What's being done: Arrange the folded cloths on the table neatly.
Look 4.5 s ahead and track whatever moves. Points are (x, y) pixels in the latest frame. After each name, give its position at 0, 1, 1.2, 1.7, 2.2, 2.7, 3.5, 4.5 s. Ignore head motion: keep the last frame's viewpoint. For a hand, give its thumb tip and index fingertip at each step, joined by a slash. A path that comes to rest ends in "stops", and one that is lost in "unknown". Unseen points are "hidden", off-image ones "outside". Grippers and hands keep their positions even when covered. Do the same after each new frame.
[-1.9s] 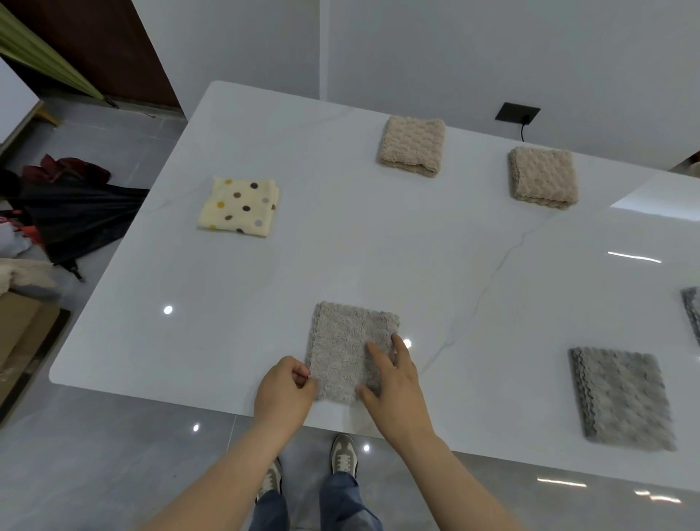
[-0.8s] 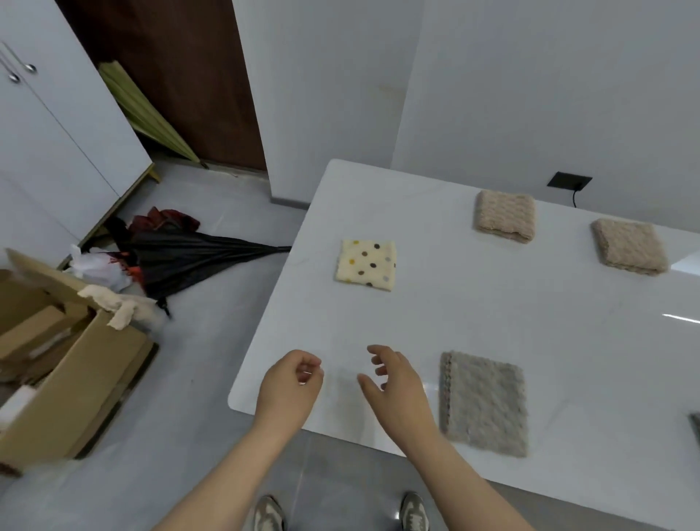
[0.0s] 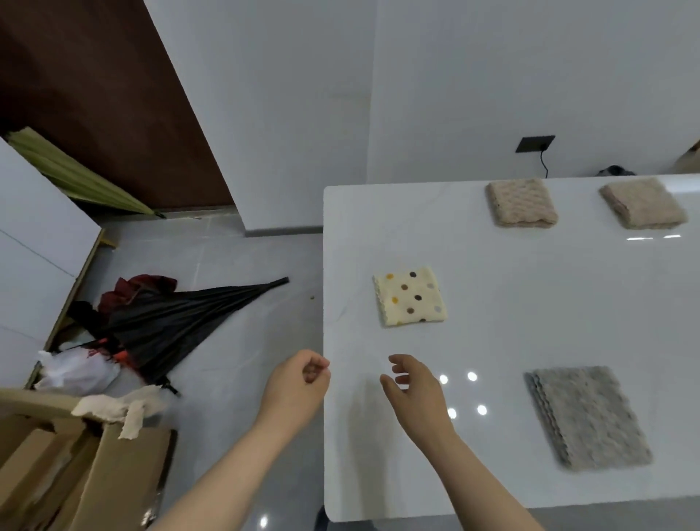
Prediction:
cream polka-dot cloth: (410, 297) (410, 297) (410, 297) (410, 297) (408, 295) (404, 293) (382, 287) (378, 291)
left hand: (324, 370)/(328, 368) (308, 274)/(313, 274) (322, 263)/(329, 266) (362, 249)/(377, 250) (388, 267)/(412, 273) (379, 267)/(399, 275) (362, 261)/(375, 268) (413, 270)/(408, 272)
right hand: (385, 374)/(390, 354) (352, 330)/(370, 328) (359, 322)/(376, 321) (388, 299)/(409, 300) (405, 310)/(420, 328) (391, 308)/(397, 307) (370, 304)/(376, 303) (369, 313)/(363, 312)

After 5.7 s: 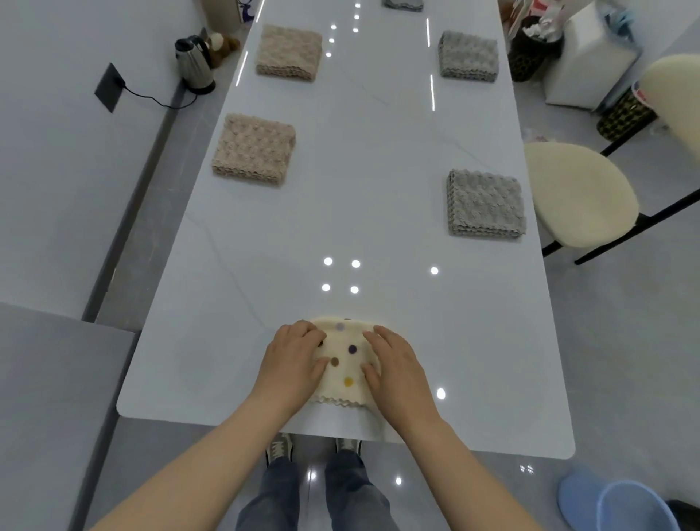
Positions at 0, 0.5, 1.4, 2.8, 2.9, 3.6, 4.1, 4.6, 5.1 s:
left hand: (328, 350)/(326, 334) (328, 378)/(320, 360) (253, 351)/(258, 330) (201, 246)/(218, 237) (194, 235)/(213, 229) (222, 201)/(243, 200) (245, 142)/(260, 150) (251, 110)/(262, 117) (252, 118)/(261, 119)
right hand: (367, 358)/(366, 326) (378, 369)/(372, 337) (308, 350)/(318, 318) (236, 280)/(264, 271) (224, 273)/(254, 268) (238, 241)/(266, 243) (241, 189)/(263, 199) (234, 168)/(254, 181) (241, 158)/(255, 178)

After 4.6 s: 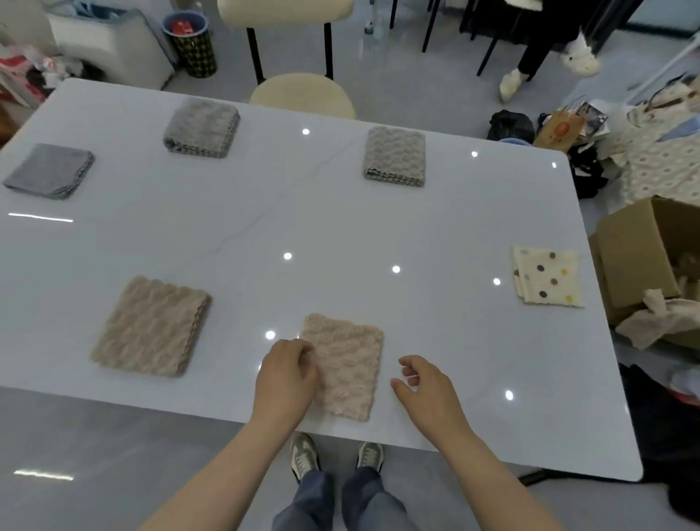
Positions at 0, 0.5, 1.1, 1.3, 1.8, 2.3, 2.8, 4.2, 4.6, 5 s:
beige textured cloth: (341, 366) (338, 364) (359, 363) (371, 358) (385, 348) (386, 351) (382, 352) stops
left hand: (309, 357)/(313, 346) (300, 364)/(298, 353) (324, 364)/(323, 354) (337, 360)/(336, 347) (352, 348)/(351, 337) (355, 353)/(352, 342) (351, 354)/(347, 343) (348, 366)/(335, 352) (302, 384)/(300, 373) (190, 392)/(195, 381)
right hand: (394, 375)/(399, 355) (365, 374)/(378, 361) (381, 375)/(389, 380) (393, 370)/(402, 376) (409, 357)/(415, 363) (413, 360)/(414, 368) (405, 361)/(410, 371) (410, 373)/(412, 359) (365, 367)/(360, 361) (256, 380)/(255, 372)

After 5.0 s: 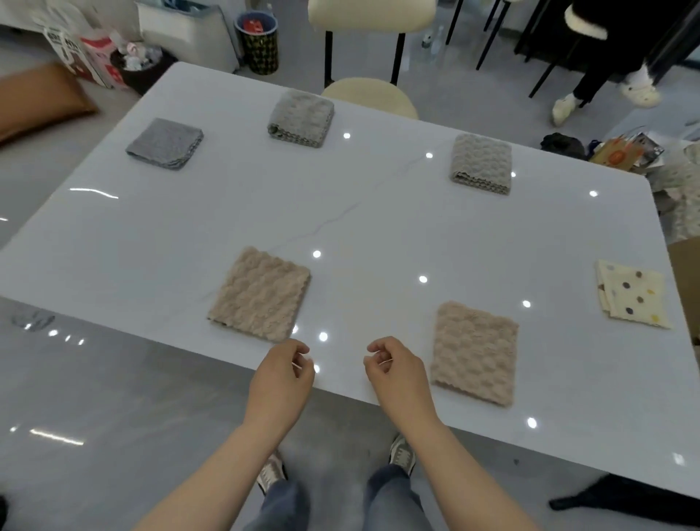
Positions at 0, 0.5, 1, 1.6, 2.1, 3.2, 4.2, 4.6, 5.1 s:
left hand: (306, 358)/(309, 349) (234, 333)/(242, 333) (230, 296)/(234, 294) (221, 293)/(218, 279) (221, 298)/(221, 287) (216, 287)/(216, 278) (221, 291)/(222, 282) (221, 291)/(223, 281) (217, 286)/(219, 273)
right hand: (370, 354)/(367, 347) (298, 343)/(298, 336) (294, 313)/(295, 307) (279, 321)/(305, 311) (274, 319)/(291, 315) (271, 309)/(281, 306) (276, 313)/(280, 315) (275, 313)/(280, 314) (274, 311)/(287, 307)

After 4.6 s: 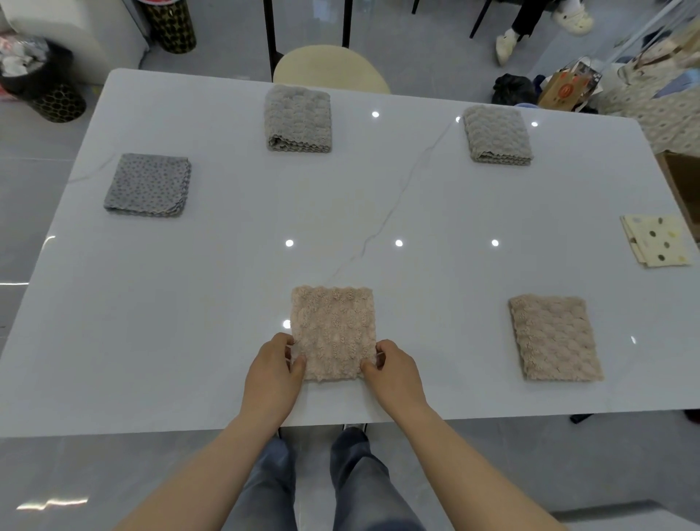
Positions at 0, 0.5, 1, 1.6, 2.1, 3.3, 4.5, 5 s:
left hand: (301, 353)/(296, 340) (298, 349)/(289, 333) (269, 365)/(270, 347) (205, 409)/(206, 394) (10, 402)/(20, 388) outside (70, 157)/(84, 159) (99, 133)/(114, 135)
right hand: (365, 358)/(369, 358) (365, 357)/(372, 347) (336, 376)/(331, 366) (274, 394)/(271, 383) (91, 403)/(98, 395) (16, 296)/(33, 292) (85, 210)/(95, 211) (82, 195)/(95, 202)

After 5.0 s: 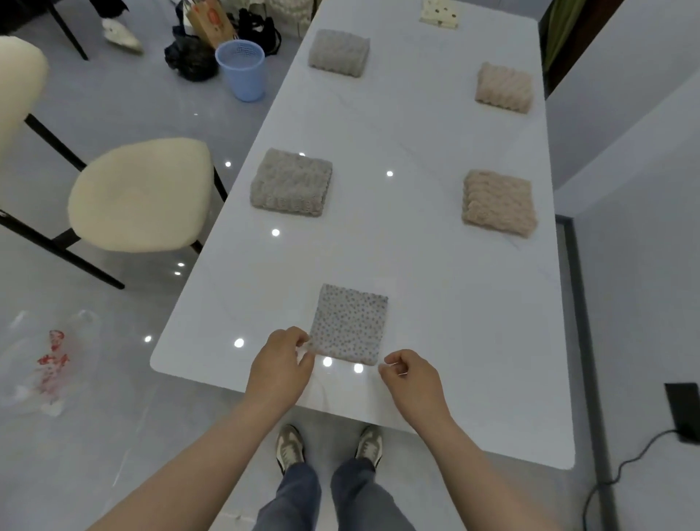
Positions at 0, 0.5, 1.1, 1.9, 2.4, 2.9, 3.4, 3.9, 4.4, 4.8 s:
gray speckled cloth: (350, 323) (350, 324) (362, 331) (373, 346) (376, 341) (379, 342) stops
left hand: (309, 345)/(307, 336) (312, 339)/(314, 326) (327, 349)/(329, 333) (337, 363)/(338, 348) (342, 362)/(343, 343) (350, 366)/(348, 345) (354, 367)/(352, 345) (335, 366)/(337, 350) (318, 361)/(322, 349) (275, 336)/(285, 327)
right hand: (386, 362)/(386, 356) (376, 351)/(378, 357) (394, 366)/(393, 377) (402, 382)/(400, 392) (407, 375)/(404, 383) (412, 374)/(409, 381) (412, 372)/(411, 376) (416, 380)/(415, 376) (380, 372)/(373, 369) (335, 345)/(331, 343)

